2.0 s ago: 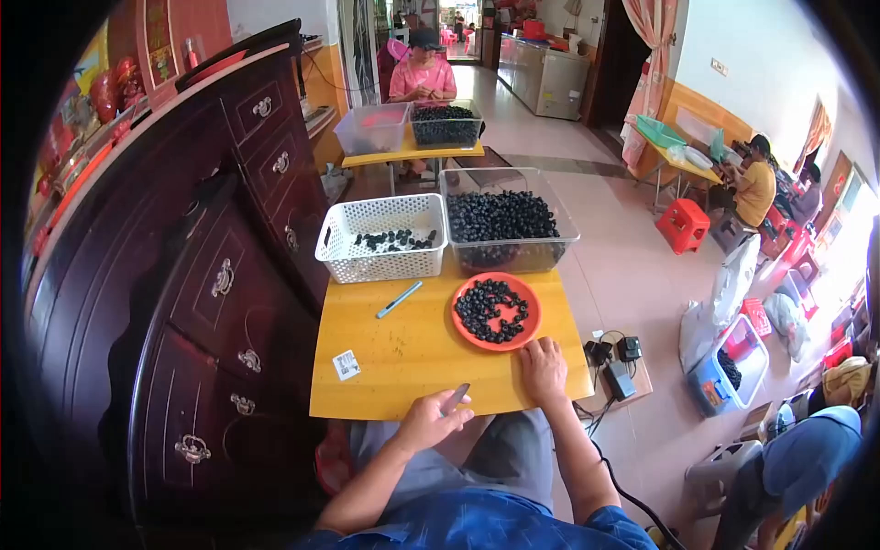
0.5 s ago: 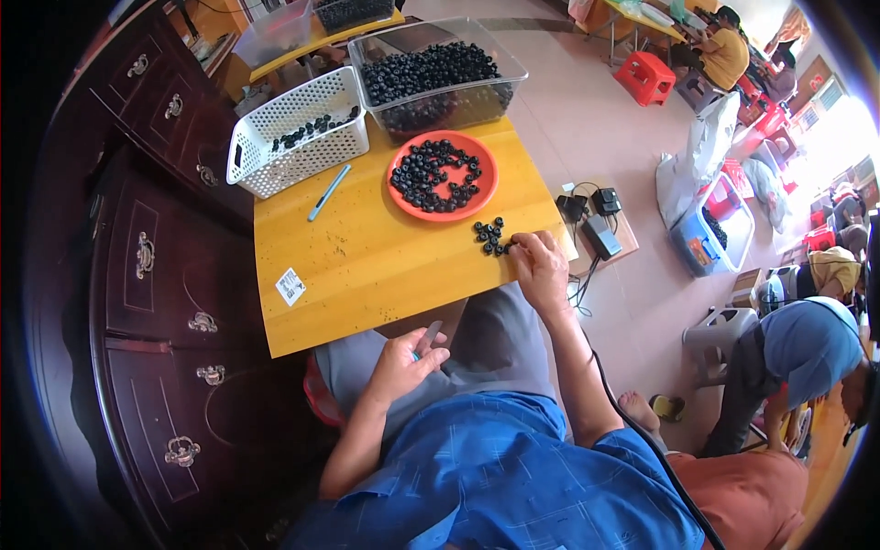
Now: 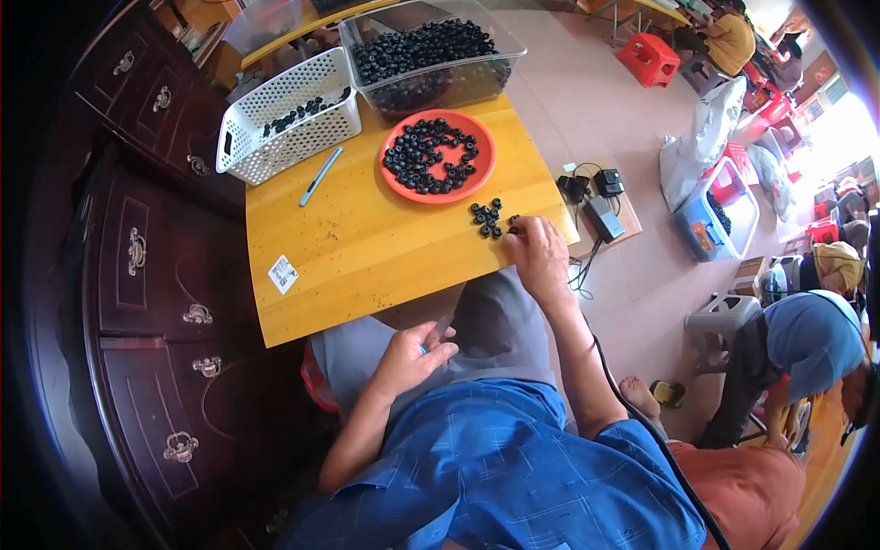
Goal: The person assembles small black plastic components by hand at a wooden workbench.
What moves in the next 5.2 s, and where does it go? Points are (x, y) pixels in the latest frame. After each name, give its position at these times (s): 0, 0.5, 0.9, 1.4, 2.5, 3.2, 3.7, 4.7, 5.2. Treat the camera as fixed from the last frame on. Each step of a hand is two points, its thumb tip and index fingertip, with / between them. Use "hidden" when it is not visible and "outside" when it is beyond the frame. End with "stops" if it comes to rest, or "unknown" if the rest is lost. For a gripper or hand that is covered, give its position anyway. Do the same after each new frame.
small knife with teal handle: (432, 338) (436, 327) (458, 323) (465, 334) (478, 307) (479, 309) (460, 313) (444, 330) (450, 340)
small black plastic ring: (513, 230) (510, 283) (491, 306) (491, 318) (496, 311) (493, 314) (511, 271) hidden hidden
small black plastic ring: (514, 219) (514, 219) (514, 219) (514, 219) (514, 219) (514, 219) (514, 219) (485, 310) (474, 318)
left hand: (455, 347)/(451, 336) (464, 330)/(457, 315) (485, 321)/(487, 293) (483, 338)/(493, 314) (506, 327)/(477, 313) (502, 325)/(469, 317) (486, 318)/(458, 319) (474, 333)/(465, 315) (475, 331)/(469, 310)
right hand: (512, 240)/(519, 226) (517, 285)/(515, 271) (495, 314)/(495, 293) (494, 325)/(485, 307) (509, 306)/(500, 306) (499, 310)/(495, 308) (524, 263)/(507, 262) (493, 298)/(481, 317) (480, 308)/(479, 329)

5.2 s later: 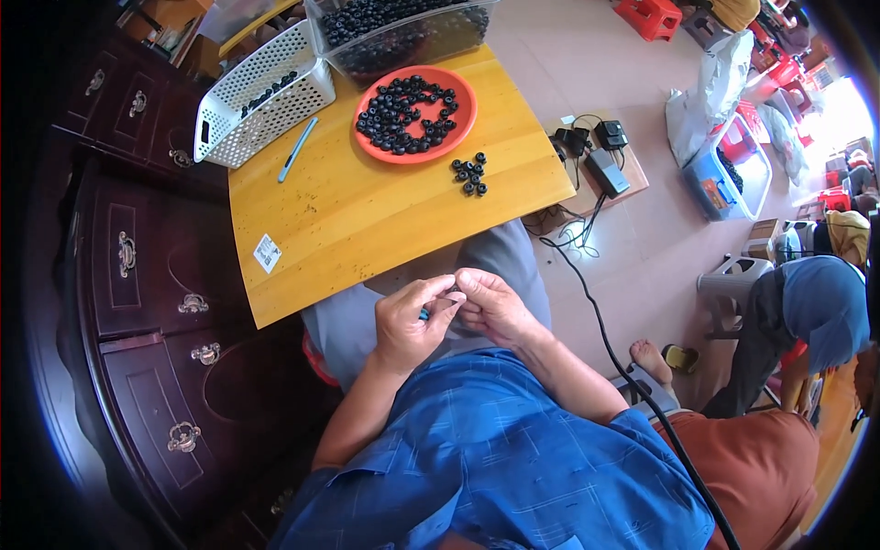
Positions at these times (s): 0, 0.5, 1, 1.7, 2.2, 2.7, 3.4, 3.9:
small knife with teal handle: (432, 309) (434, 310) (433, 279) (441, 286) (408, 294) (416, 323) (431, 310) (430, 309)
small black plastic ring: (481, 188) (481, 188) (481, 188) (481, 188) (481, 188) (478, 184) (461, 295) (457, 299)
left hand: (460, 298)/(451, 276) (454, 290)/(449, 277) (464, 302)/(429, 289) (460, 298)/(428, 296) (430, 301)/(423, 305) (417, 308)/(427, 317) (458, 315)/(460, 283) (453, 315)/(455, 293)
right hand: (465, 272)/(465, 296) (464, 269)/(453, 282) (461, 273)/(441, 289) (452, 275)/(450, 288) (490, 228)/(472, 248) (479, 192)/(492, 181) (462, 303)/(456, 294) (461, 302)/(449, 304)

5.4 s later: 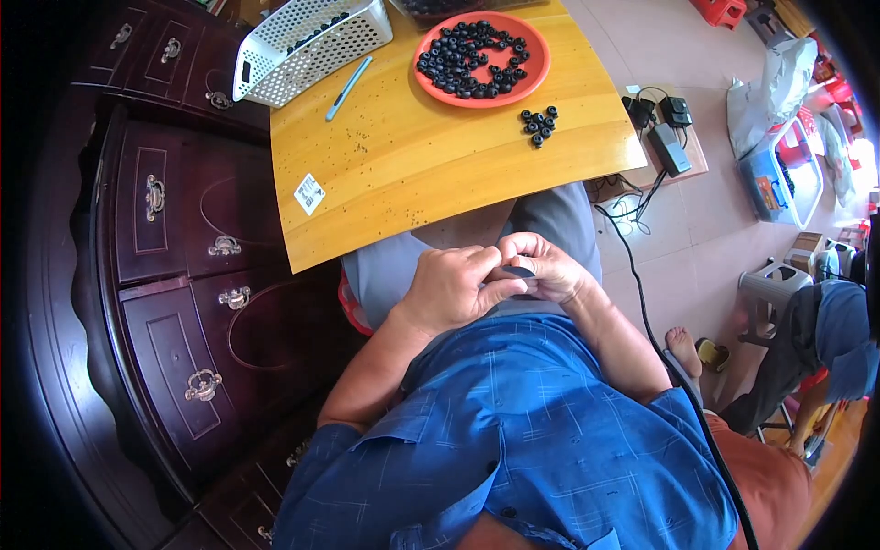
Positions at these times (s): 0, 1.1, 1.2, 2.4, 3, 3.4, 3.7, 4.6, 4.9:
small knife with teal handle: (506, 271) (515, 191) (515, 185) (557, 143) (527, 221) (509, 248) (503, 249) (492, 267) (504, 222)
small black plastic ring: (536, 140) (536, 140) (536, 140) hidden (546, 227) (525, 240) (520, 234) (543, 225) (544, 227)
left hand: (527, 292)/(491, 273) (523, 207)/(517, 185) (523, 201)/(517, 179) (557, 152)/(558, 137) (532, 235)/(528, 214) (518, 255)/(521, 233) (509, 249)/(516, 229) (501, 241)/(506, 256) (508, 233)/(503, 237)
right hand: (517, 261)/(513, 265) (536, 228)/(526, 238) (534, 229)/(524, 240) (547, 214)/(537, 213) (547, 219)/(536, 229) (529, 238)/(524, 253) (522, 232)/(520, 243) (554, 219)/(537, 229) (557, 225)/(539, 231)

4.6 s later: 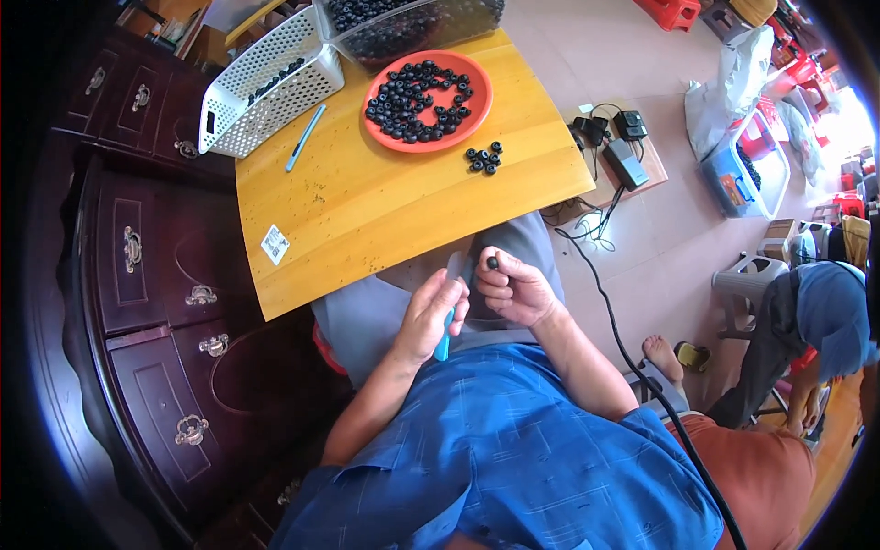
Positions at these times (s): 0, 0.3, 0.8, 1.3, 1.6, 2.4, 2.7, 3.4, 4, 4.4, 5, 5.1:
small knife with teal handle: (450, 305) (457, 262) (463, 274) (465, 270) (477, 268) (483, 193) (478, 193) (465, 271) (452, 277) (457, 291) (457, 269) (459, 268)
small black plastic ring: (492, 263) (491, 266) (476, 274) (479, 271) hidden hidden hidden hidden hidden hidden hidden hidden
small black plastic ring: (490, 169) (490, 169) (490, 169) (490, 169) (490, 169) (482, 173) (480, 201) (474, 267) (473, 265) (476, 266) (473, 273) (470, 276)
left hand: (456, 280)/(463, 294) (461, 272)/(458, 276) (488, 285)/(457, 278) (486, 283)/(455, 285) (498, 277)/(470, 282) (484, 200)/(485, 182) (481, 200)/(480, 187) (469, 284)/(467, 269) (474, 281)/(474, 264) (473, 280)/(474, 263) (490, 285)/(463, 271) (491, 286)/(461, 277)
right hand: (506, 254)/(491, 265) (508, 260)/(492, 268) (491, 265)/(480, 274) (488, 264)/(484, 270) (497, 260)/(492, 269) (521, 238)/(514, 263) (518, 238)/(510, 263) (477, 269)/(474, 276) (485, 260)/(478, 275) (484, 256)/(483, 274) (484, 259)/(470, 271) (482, 262)/(466, 268)

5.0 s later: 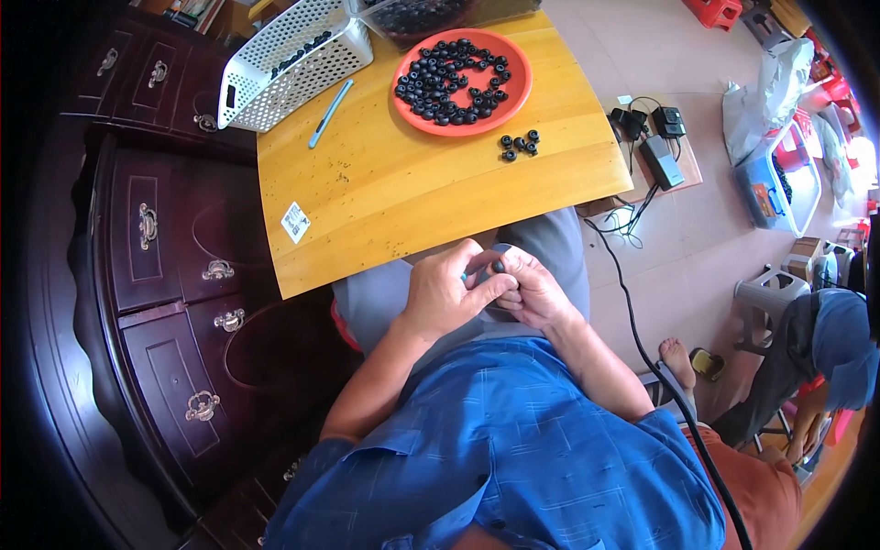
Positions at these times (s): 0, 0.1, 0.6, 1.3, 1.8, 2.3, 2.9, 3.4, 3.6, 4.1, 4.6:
small knife with teal handle: (481, 261) (483, 260) (490, 268) (481, 195) (506, 175) (496, 198) (483, 233) (494, 252) (496, 253) (489, 245) (509, 243)
small black plastic ring: (509, 155) (509, 155) (509, 155) (509, 155) (504, 160) (510, 191) (518, 237) (525, 238) (525, 239) (521, 240) (519, 253)
left hand: (515, 282)/(488, 263) (516, 282)/(484, 269) (510, 281)/(477, 278) (480, 201)/(480, 183) (499, 182)/(500, 167) (498, 289)/(501, 277) (515, 242)/(519, 233) (521, 251)/(527, 232) (523, 248)/(529, 233) (518, 250)/(508, 242) (535, 268)/(499, 251)
right hand: (510, 252)/(495, 263) (508, 255)/(491, 260) (501, 258)/(500, 266) (524, 243)/(509, 264) (520, 244)/(507, 261) (507, 247)/(492, 263) (537, 236)/(513, 242) (539, 234)/(515, 244) (542, 233)/(518, 242) (536, 233)/(518, 247) (532, 238)/(514, 244)

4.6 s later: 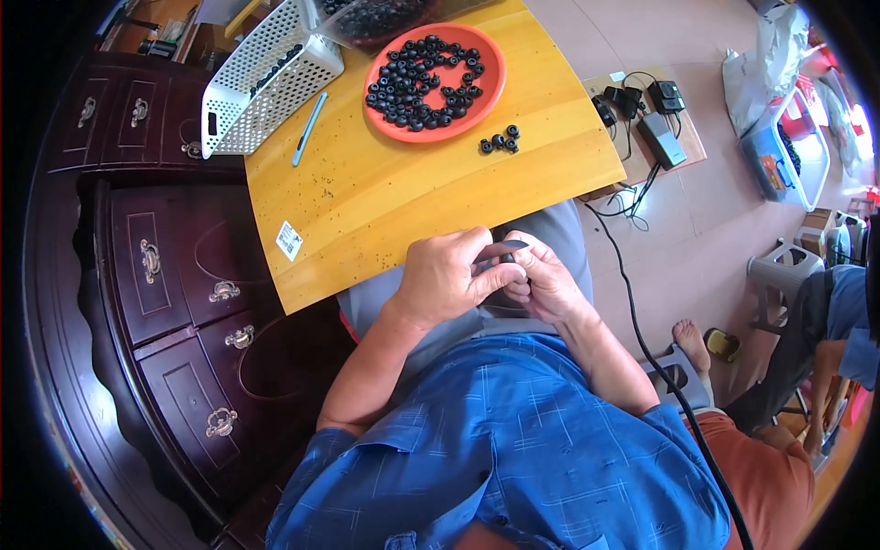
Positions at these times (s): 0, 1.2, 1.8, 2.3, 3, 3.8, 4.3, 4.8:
small knife with teal handle: (495, 249) (474, 231) (482, 160) (465, 198) (470, 286) (448, 283) (417, 255) (438, 255)
small black plastic ring: (506, 258) (517, 239) hidden hidden hidden hidden hidden hidden
small black plastic ring: (485, 146) (485, 146) (486, 145) (483, 187) (476, 258) (450, 255) (455, 255) (448, 267)
left hand: (523, 274)/(486, 257) (511, 246)/(485, 257) (487, 174)/(481, 143) (496, 202)/(489, 201) (477, 267)/(471, 247) (453, 261)/(444, 249) (449, 263)/(427, 253) (466, 275)/(440, 260)
right hand: (520, 240)/(502, 248) (528, 226)/(515, 243) (540, 227)/(522, 244) (533, 227)/(509, 230) (495, 236)/(492, 258) (470, 235)/(469, 254) (469, 237)/(469, 257) (464, 244)/(449, 266)

